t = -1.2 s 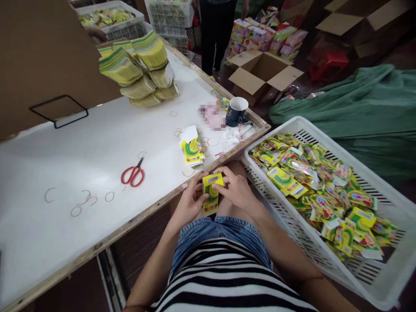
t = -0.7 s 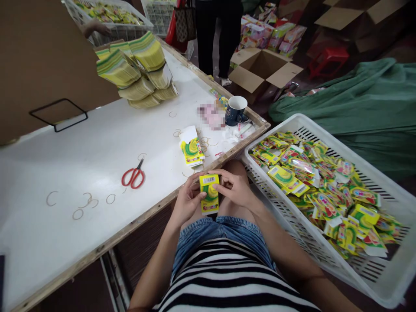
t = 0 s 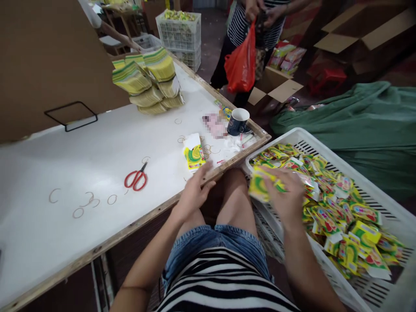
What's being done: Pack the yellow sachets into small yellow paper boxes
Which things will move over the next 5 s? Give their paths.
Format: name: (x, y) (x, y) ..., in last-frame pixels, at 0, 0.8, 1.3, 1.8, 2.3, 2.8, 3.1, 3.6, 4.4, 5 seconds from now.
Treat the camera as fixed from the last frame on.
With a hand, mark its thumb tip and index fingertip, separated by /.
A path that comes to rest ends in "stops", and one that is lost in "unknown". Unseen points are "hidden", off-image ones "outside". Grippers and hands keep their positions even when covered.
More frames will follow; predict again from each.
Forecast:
small yellow paper box: (264, 185) (283, 189) stops
small yellow paper box: (194, 153) (215, 171) (205, 190) (207, 187) (202, 184) (201, 184) (199, 186) (202, 184) (183, 186) (164, 185)
red plastic bag with contents: (240, 66) (240, 66) (240, 66) (240, 66) (240, 66) (240, 66) (240, 66) (300, 159) (308, 165) (362, 158)
left hand: (212, 181)/(212, 163) (214, 200)/(222, 194) (200, 192)/(210, 184) (208, 191)/(198, 179) (202, 191)/(186, 177) (201, 189)/(184, 175) (199, 189)/(184, 176) (202, 187)/(187, 173) (183, 189)/(167, 176) (161, 189)/(147, 179)
right hand: (261, 178)/(259, 171) (223, 178)/(218, 176) (212, 191)/(211, 187) (211, 190)/(214, 193) (237, 180)/(235, 178) (305, 154)/(340, 136) (312, 154)/(332, 144) (290, 176)/(283, 171) (345, 141)/(336, 143) outside

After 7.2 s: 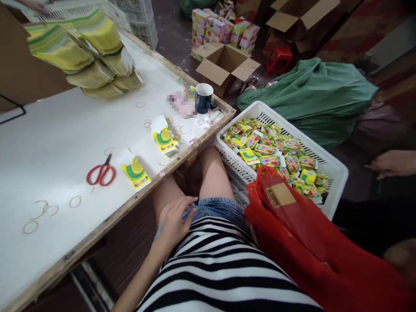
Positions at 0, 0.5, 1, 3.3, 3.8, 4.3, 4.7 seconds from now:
small yellow paper box: (136, 172) (136, 172) (136, 172) (136, 172) (134, 178) (133, 174) (155, 179)
red plastic bag with contents: hidden (284, 236) outside hidden hidden hidden hidden
left hand: (194, 209)/(197, 200) (228, 213)/(226, 215) outside unknown

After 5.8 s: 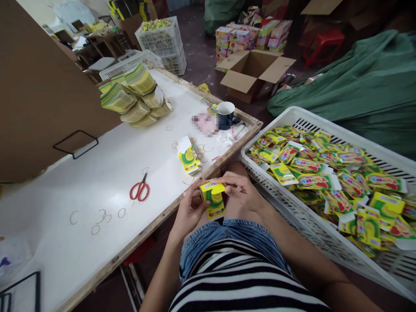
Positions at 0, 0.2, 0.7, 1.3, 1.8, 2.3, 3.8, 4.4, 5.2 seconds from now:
small yellow paper box: (213, 198) (216, 196) (215, 196) (216, 199) (234, 189) (299, 154) stops
small yellow paper box: (188, 157) (188, 157) (188, 157) (188, 157) (188, 157) (186, 153) (191, 179) (190, 188) (201, 213)
left hand: (211, 202)/(206, 183) (215, 201)/(211, 181) (215, 199)/(210, 180) (214, 200)/(209, 180) (222, 187)/(222, 170) (193, 166)/(191, 159) (179, 177)/(190, 169) (183, 186)/(187, 180) (197, 212)/(192, 197)
right hand: (219, 190)/(210, 184) (219, 191)/(213, 180) (218, 189)/(215, 178) (218, 185)/(214, 180) (243, 176)/(238, 175) (258, 170)/(255, 169) (199, 176)/(201, 173) (192, 189)/(195, 190) (201, 193)/(202, 200)

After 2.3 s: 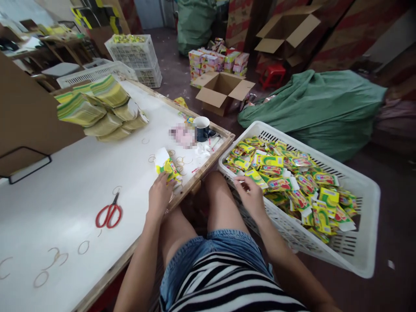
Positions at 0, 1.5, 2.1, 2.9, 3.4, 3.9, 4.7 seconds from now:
small yellow paper box: (166, 168) (173, 197) (172, 207) (186, 233) (184, 220) (184, 219) (189, 218)
left hand: (174, 181)/(171, 174) (159, 197)/(171, 186) (164, 206)/(168, 199) (180, 234)/(174, 217) (181, 222)/(176, 205) (182, 223)/(178, 204) (187, 218)/(182, 201)
right hand: (235, 181)/(233, 180) (181, 193)/(182, 189) (174, 207)/(177, 208) (184, 212)/(185, 219) (188, 205)/(183, 202) (188, 211)/(182, 201) (187, 205)/(183, 200)

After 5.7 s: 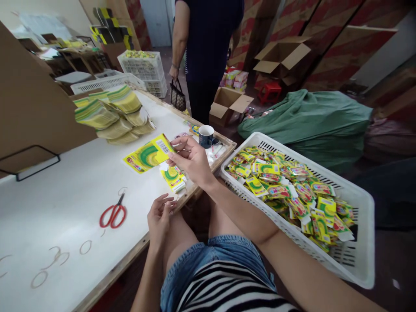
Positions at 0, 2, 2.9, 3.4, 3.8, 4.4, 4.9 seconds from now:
small yellow paper box: (150, 155) (249, 143) (294, 177) stops
small yellow paper box: (172, 176) (172, 176) (172, 176) (172, 176) (172, 176) (170, 178) (187, 204)
left hand: (171, 201)/(168, 195) (169, 203)/(168, 198) (174, 192)/(168, 181) (179, 191)/(174, 179) (178, 190)/(176, 180) (170, 188)/(175, 186) (183, 219)/(185, 209)
right hand: (165, 152)/(173, 147) (256, 153)/(260, 156) (232, 173)/(235, 173) (227, 177)/(231, 177) (224, 178)/(229, 180) (211, 184)/(215, 183) (190, 201)/(191, 198)

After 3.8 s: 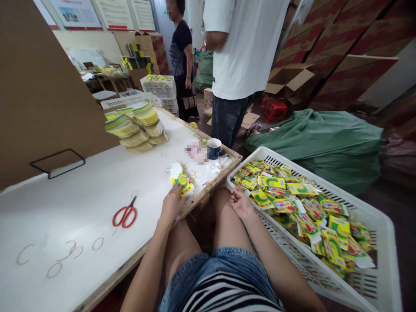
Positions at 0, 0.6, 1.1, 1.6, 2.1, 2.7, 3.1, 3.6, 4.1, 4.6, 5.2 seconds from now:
small yellow paper box: (181, 181) (181, 182) (198, 202) (195, 222) (195, 221) (200, 223) (200, 231) (210, 242) (213, 237) (209, 227) (210, 226)
left hand: (187, 195)/(185, 186) (180, 193)/(184, 191) (192, 219)/(193, 211) (189, 225)/(198, 214) (192, 215)/(192, 212) (197, 225)/(181, 202) (197, 234)/(188, 211) (208, 246)/(201, 222) (208, 236)/(201, 209) (207, 230)/(205, 208) (209, 226)/(203, 206)
right hand: (231, 187)/(235, 188) (219, 191)/(222, 191) (199, 203)/(199, 201) (197, 214)/(193, 212) (196, 219)/(194, 223) (201, 219)/(202, 204) (201, 223)/(199, 205) (210, 220)/(208, 222) (214, 212)/(209, 203) (212, 218)/(207, 207) (213, 209)/(209, 204)

